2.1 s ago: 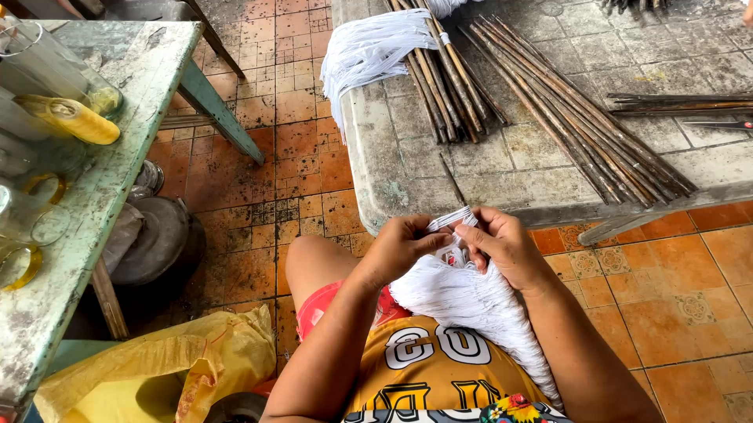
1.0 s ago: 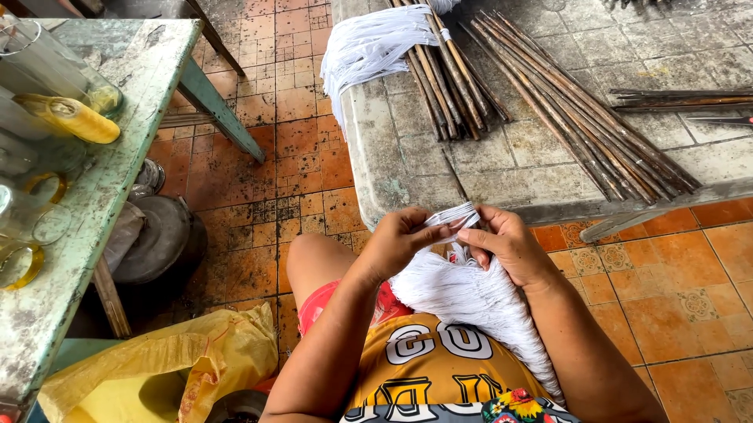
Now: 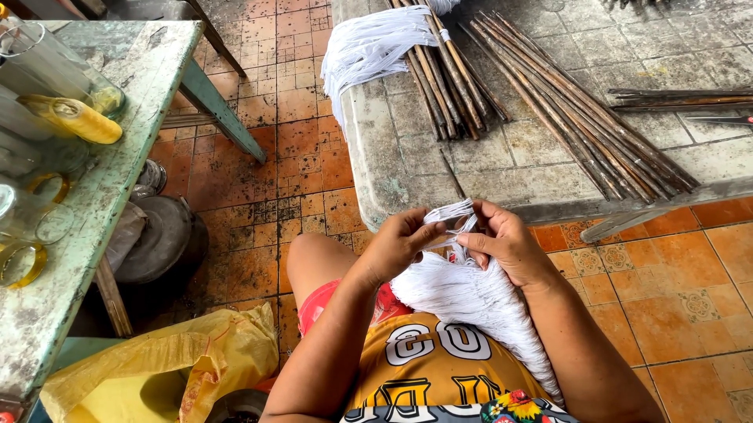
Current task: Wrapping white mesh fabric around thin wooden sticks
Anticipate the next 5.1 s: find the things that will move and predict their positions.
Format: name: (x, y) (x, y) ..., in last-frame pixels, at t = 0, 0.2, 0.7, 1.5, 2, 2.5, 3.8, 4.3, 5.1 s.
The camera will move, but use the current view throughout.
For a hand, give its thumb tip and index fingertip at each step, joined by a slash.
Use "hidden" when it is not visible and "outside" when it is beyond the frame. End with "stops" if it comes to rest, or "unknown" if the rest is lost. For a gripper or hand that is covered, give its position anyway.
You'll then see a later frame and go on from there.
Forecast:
wooden stick with large bundle of white strings: (482, 294) (482, 294) (482, 294) (484, 294) (483, 294) (483, 295) (468, 308) stops
small bunch of white strings: (448, 214) (448, 214) (452, 217) (451, 214) (451, 215) (450, 219) (426, 238) (417, 244) (428, 242)
left hand: (446, 225)/(436, 236) (447, 228)/(436, 240) (459, 234)/(448, 242) (445, 227)/(440, 236) (452, 232)/(440, 242) (454, 240)/(442, 244) (445, 252)/(450, 225) (438, 273)/(433, 271) (443, 279)/(442, 273)
right hand: (460, 239)/(457, 212) (459, 241)/(457, 210) (459, 245)/(457, 209) (464, 236)/(459, 210) (464, 232)/(459, 211) (458, 237)/(458, 213) (446, 297)/(454, 280) (451, 284)/(455, 268) (453, 280)/(452, 270)

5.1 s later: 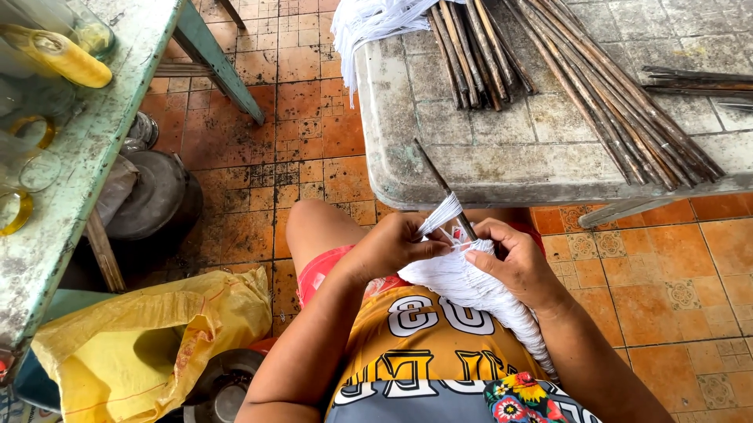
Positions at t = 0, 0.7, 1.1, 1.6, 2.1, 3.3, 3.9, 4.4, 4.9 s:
small bunch of white strings: (440, 215) (447, 214) (445, 213) (445, 209) (449, 213) (441, 200) (400, 208) (424, 229) (429, 226)
left hand: (452, 254)/(452, 247) (463, 256)/(456, 252) (461, 249)/(457, 246) (464, 242)/(459, 237) (461, 252)/(454, 251) (448, 204)/(447, 210) (352, 227)/(359, 208) (335, 203)/(343, 191) (400, 159)/(417, 187)
right hand: (464, 255)/(463, 245) (465, 250)/(465, 246) (464, 254)/(465, 247) (467, 251)/(468, 249) (463, 250)/(464, 233) (464, 250)/(464, 245) (478, 236)/(484, 266) (460, 247)/(452, 242) (457, 250)/(444, 240)

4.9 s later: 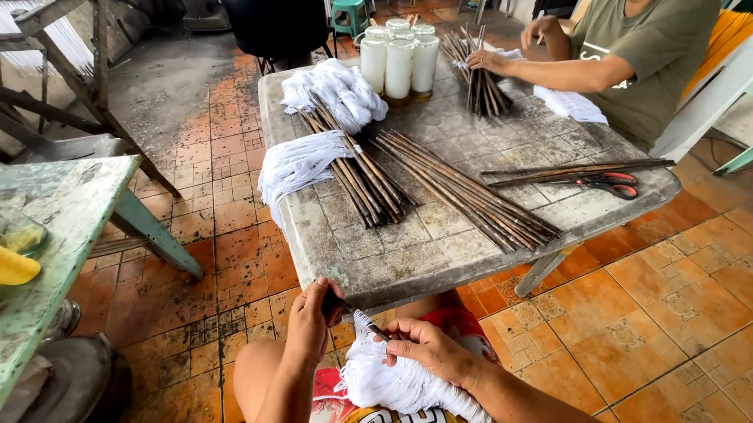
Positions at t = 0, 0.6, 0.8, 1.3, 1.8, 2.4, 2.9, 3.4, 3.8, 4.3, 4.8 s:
wooden stick with large bundle of white strings: (409, 381) (400, 382) (401, 382) (410, 374) (430, 366) (417, 371) (426, 376) (423, 372) (410, 365) (395, 350) (410, 372)
small bunch of white strings: (361, 330) (350, 332) (353, 326) (359, 318) (343, 329) hidden hidden hidden hidden (373, 311) (368, 320)
thin dark wooden stick: hidden hidden hidden hidden hidden hidden hidden hidden (470, 198) (364, 98) (108, 294)
left hand: (323, 280)/(342, 299) (320, 285)/(339, 306) (321, 285)/(340, 308) (360, 334)/(355, 348) (226, 384)/(216, 362) (466, 213)/(468, 224) (467, 209)/(460, 199) (466, 211)/(462, 212) (469, 203)/(489, 198) (414, 95)/(447, 82) (152, 301)/(168, 276)
right hand: (389, 345)/(378, 339) (353, 332)/(367, 338) (355, 341)/(363, 339) (377, 319)/(378, 321) (405, 296)/(374, 281) (390, 327)/(378, 328) (402, 335)/(396, 341) (391, 327)/(393, 329) (392, 318)/(383, 315) (388, 317)/(361, 301) (390, 316)/(357, 299)

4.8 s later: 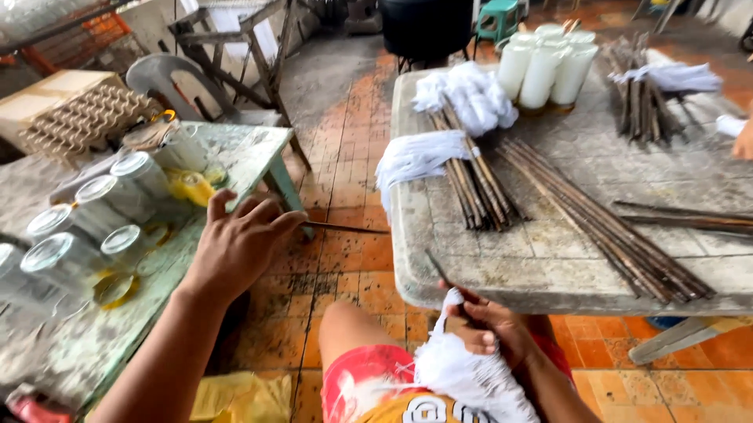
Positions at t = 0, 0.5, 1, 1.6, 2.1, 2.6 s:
wooden stick with large bundle of white strings: (476, 370) (483, 381) (485, 388) (485, 383) (469, 382) (481, 348)
small bunch of white strings: (447, 308) (449, 309) (456, 309) (459, 313) (382, 304) (374, 162)
thin dark wooden stick: (265, 219) (281, 202) (319, 207) (420, 326) (347, 314) (410, 171)
left hand: (289, 233)/(303, 217) (366, 245)/(361, 242) (389, 253)/(382, 250) (427, 329)/(427, 301) (340, 330)/(356, 315) (415, 188)/(414, 153)
right hand: (470, 310)/(441, 287) (479, 309)/(435, 292) (474, 305)/(436, 305) (478, 296)/(449, 289) (444, 319)/(430, 286) (479, 304)/(462, 287)

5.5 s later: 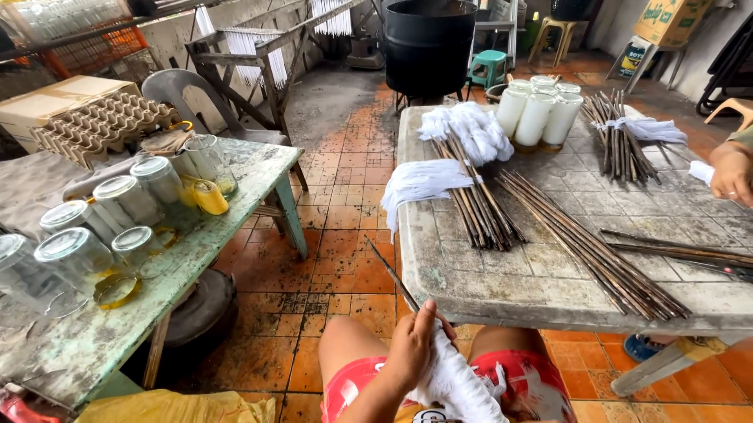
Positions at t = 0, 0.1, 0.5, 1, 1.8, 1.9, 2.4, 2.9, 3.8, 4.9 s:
wooden stick with large bundle of white strings: (453, 374) (457, 380) (472, 384) (477, 368) (501, 384) (501, 385) (503, 384) (497, 381) (492, 385) (503, 383)
left hand: (432, 301)/(455, 338) (438, 299)/(460, 335) (466, 321)/(473, 335) (451, 328)/(451, 328) (467, 334)/(468, 330) (473, 339)/(468, 334) (477, 333)/(474, 330) (476, 324)/(470, 323) (467, 342)/(461, 296) (340, 355)/(337, 355)

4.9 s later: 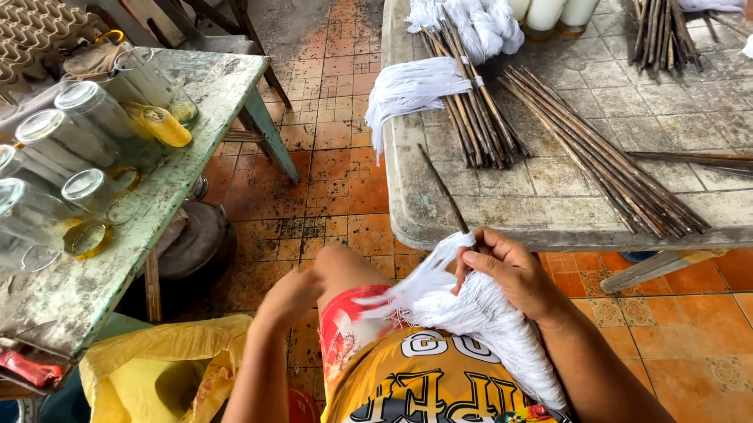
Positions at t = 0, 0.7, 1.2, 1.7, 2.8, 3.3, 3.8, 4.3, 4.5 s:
wooden stick with large bundle of white strings: (494, 315) (497, 309) (492, 307) (490, 309) (483, 306) (475, 280) (477, 292) (475, 282) (474, 283)
left hand: (326, 286)/(324, 284) (442, 266)/(450, 266) (450, 248)/(451, 245) (457, 257)/(454, 255) (457, 253)/(449, 257) stops

